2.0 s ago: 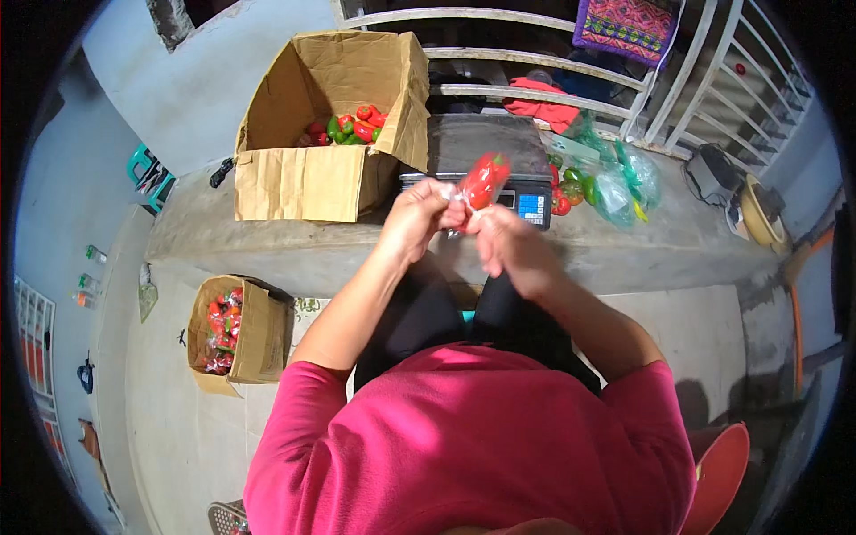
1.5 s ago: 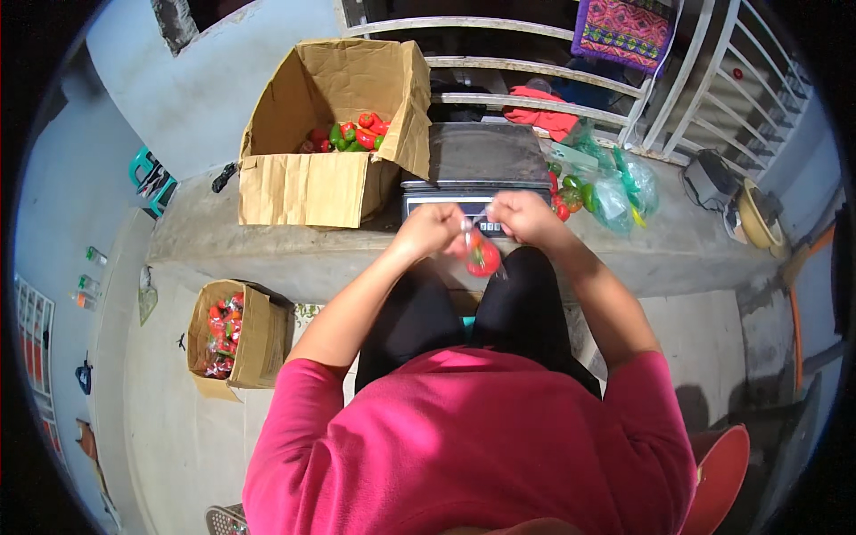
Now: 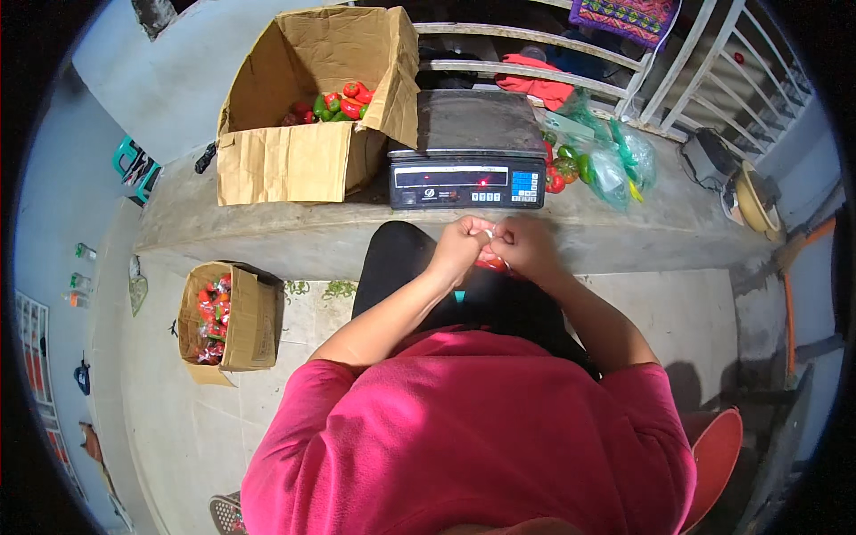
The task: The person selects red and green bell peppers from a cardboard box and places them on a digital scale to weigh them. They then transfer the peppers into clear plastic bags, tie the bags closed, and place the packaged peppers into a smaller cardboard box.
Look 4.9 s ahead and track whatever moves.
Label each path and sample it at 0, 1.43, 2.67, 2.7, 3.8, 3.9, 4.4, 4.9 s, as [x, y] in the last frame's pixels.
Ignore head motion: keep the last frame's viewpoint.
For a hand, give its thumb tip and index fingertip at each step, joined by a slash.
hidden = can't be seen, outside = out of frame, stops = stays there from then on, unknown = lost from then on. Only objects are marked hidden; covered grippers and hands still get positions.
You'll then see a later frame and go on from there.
clear plastic bag of red peppers: [491, 258] [491, 258] [502, 273] [503, 273] [506, 277] [508, 278] [514, 280] [518, 282]
left hand: [490, 230]/[492, 228] [488, 253]/[491, 251] [496, 239]/[493, 247] [497, 239]/[494, 247] [510, 246]/[509, 253] [511, 246]/[510, 254] stops
right hand: [494, 242]/[504, 241] [492, 253]/[500, 247] [510, 251]/[512, 246] [510, 253]/[513, 247] [514, 247]/[520, 247] [514, 249]/[521, 248] [522, 251]/[524, 247] [516, 246]/[526, 250]

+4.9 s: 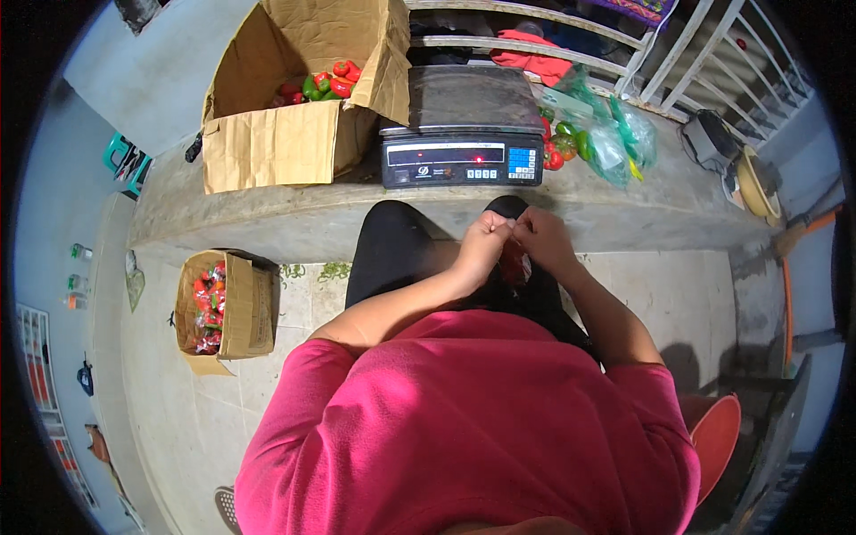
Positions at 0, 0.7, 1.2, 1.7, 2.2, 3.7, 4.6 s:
clear plastic bag of red peppers: [515, 261] [511, 259] [506, 259] [501, 253] [475, 255] [435, 247] [439, 258]
left hand: [508, 223]/[512, 228] [508, 227]/[508, 222] [504, 224]/[496, 221] [495, 224]/[500, 219] [471, 224]/[472, 216] [415, 235]/[419, 244] [410, 245]/[420, 250]
right hand: [512, 224]/[523, 229] [517, 227]/[526, 225] [517, 232]/[517, 225] [513, 224]/[517, 227] [488, 222]/[485, 223] [431, 237]/[425, 242] [431, 247]/[422, 244]

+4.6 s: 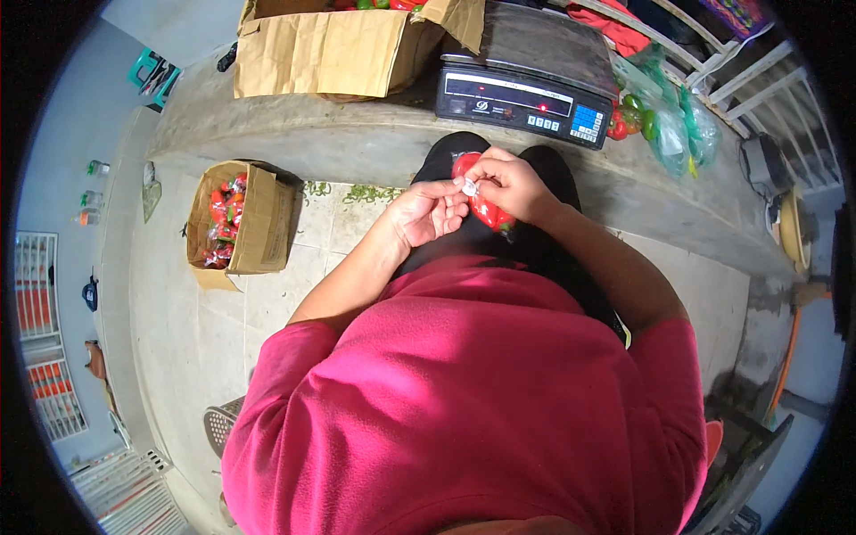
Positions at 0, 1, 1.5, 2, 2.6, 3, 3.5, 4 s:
clear plastic bag of red peppers: [486, 201] [471, 212] [477, 209] [468, 208] [298, 190] hidden hidden hidden
left hand: [458, 180]/[467, 188] [453, 189]/[451, 196] [462, 184]/[459, 187] [458, 189]/[460, 181] [269, 181]/[275, 178] [236, 222]/[243, 223] [440, 193]/[437, 163] [435, 192]/[431, 162]
right hand: [480, 187]/[471, 182] [465, 193]/[469, 187] [474, 183]/[478, 177] [465, 174]/[464, 171] [508, 159]/[509, 158] [582, 189]/[581, 192] [606, 151]/[609, 151] [585, 132]/[595, 135]

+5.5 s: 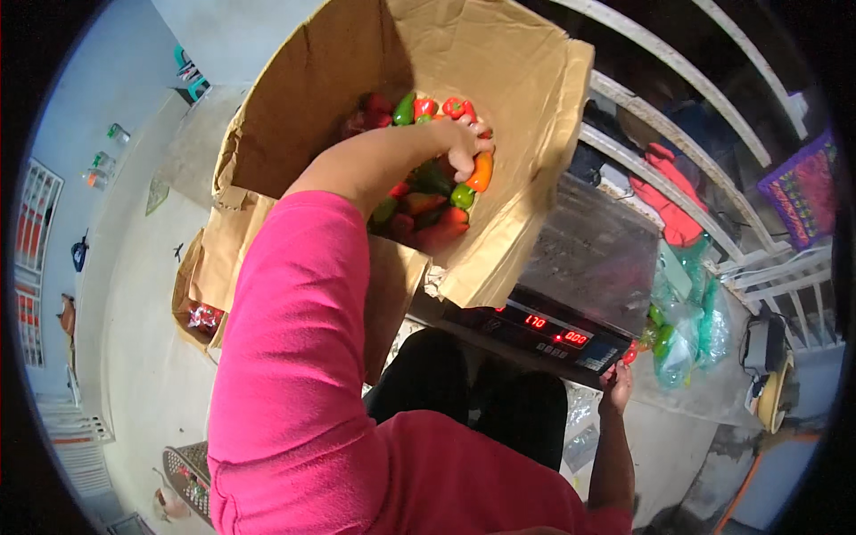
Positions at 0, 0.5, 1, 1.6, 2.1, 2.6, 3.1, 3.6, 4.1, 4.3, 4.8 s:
orange-green pepper: [481, 171] [483, 175] [483, 123] outside [619, 259] [619, 263] [628, 307] stops
small red pepper: [477, 131] hidden hidden [428, 41] [503, 149] [544, 227] [558, 234] [575, 243] stops
large round red pepper: [630, 353] [630, 353] [630, 353] [630, 353] [630, 353] [630, 353] [630, 353] [630, 353] [631, 351] [647, 353] [609, 284]
left hand: [455, 180]/[490, 152] [490, 185]/[488, 177] [476, 182]/[473, 177] [468, 10]/[478, 19] [612, 273]/[617, 238] [609, 272]/[609, 213] [623, 288]/[643, 241] [482, 352]/[493, 325] [484, 346]/[489, 326] stops
right hand: [622, 361]/[617, 366] [623, 359]/[616, 363] [616, 355]/[609, 357] [607, 351]/[602, 349] [608, 345]/[603, 341] [604, 344]/[598, 344] [607, 346]/[601, 346] [610, 347]/[610, 346] [637, 349]/[629, 340] [652, 356]/[642, 343] [596, 290]/[621, 269]

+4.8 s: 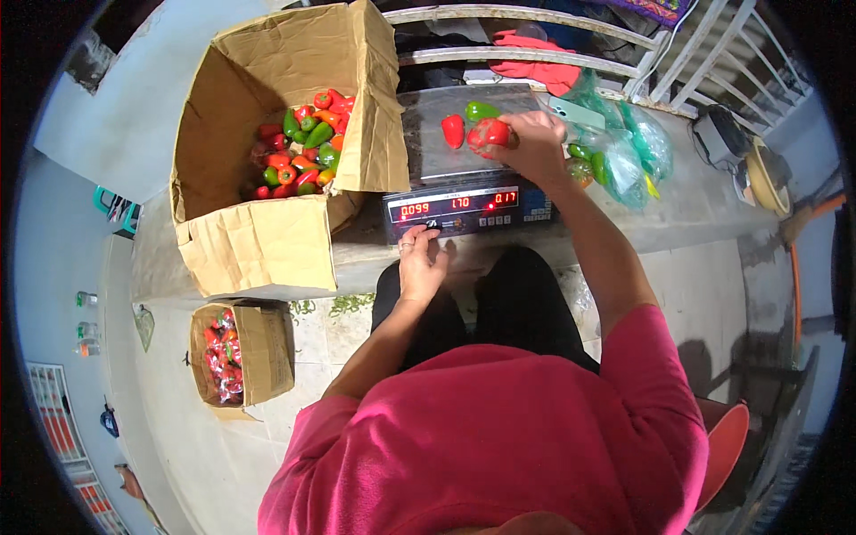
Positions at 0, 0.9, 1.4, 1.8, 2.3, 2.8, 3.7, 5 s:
orange-green pepper: [518, 143] [518, 143] [528, 128] [586, 150] [569, 146] [533, 82] hidden hidden
right hand: [491, 152]/[501, 124] [526, 166]/[549, 118] [515, 138]/[528, 109] [570, 150]/[588, 134] [556, 149]/[569, 128] [516, 107]/[508, 95] [463, 114]/[481, 97] [449, 134]/[452, 103]

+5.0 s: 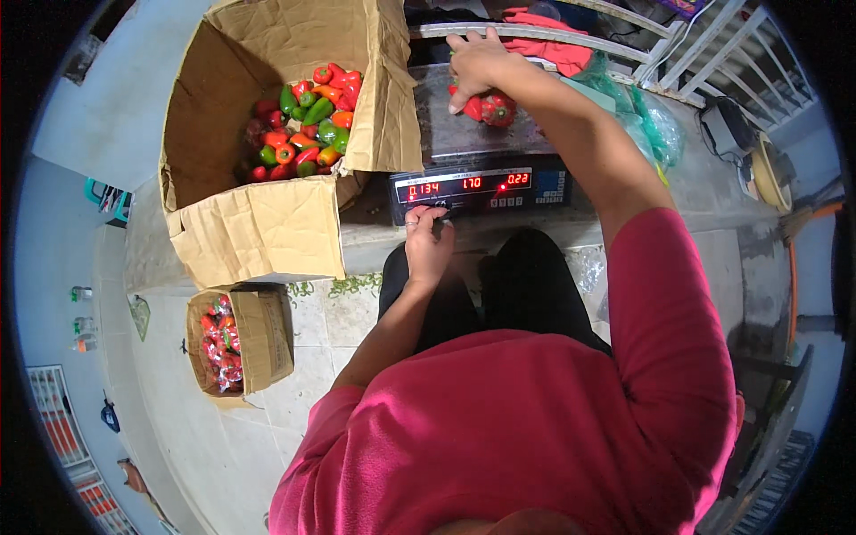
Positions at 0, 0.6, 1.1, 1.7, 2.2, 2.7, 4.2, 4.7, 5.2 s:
small red pepper: [468, 104] [463, 91] [471, 201] [523, 113] stops
small green pepper: [496, 86] [496, 86] [496, 86] [496, 86] [486, 87] [488, 37] hidden hidden [612, 114]
right hand: [459, 111]/[462, 79] [453, 99]/[466, 66] [473, 213]/[474, 177] [519, 122]/[527, 104] [499, 86]/[499, 76] [480, 49]/[496, 31] [587, 192]/[588, 199] [567, 177]/[581, 162] [597, 115]/[598, 102]

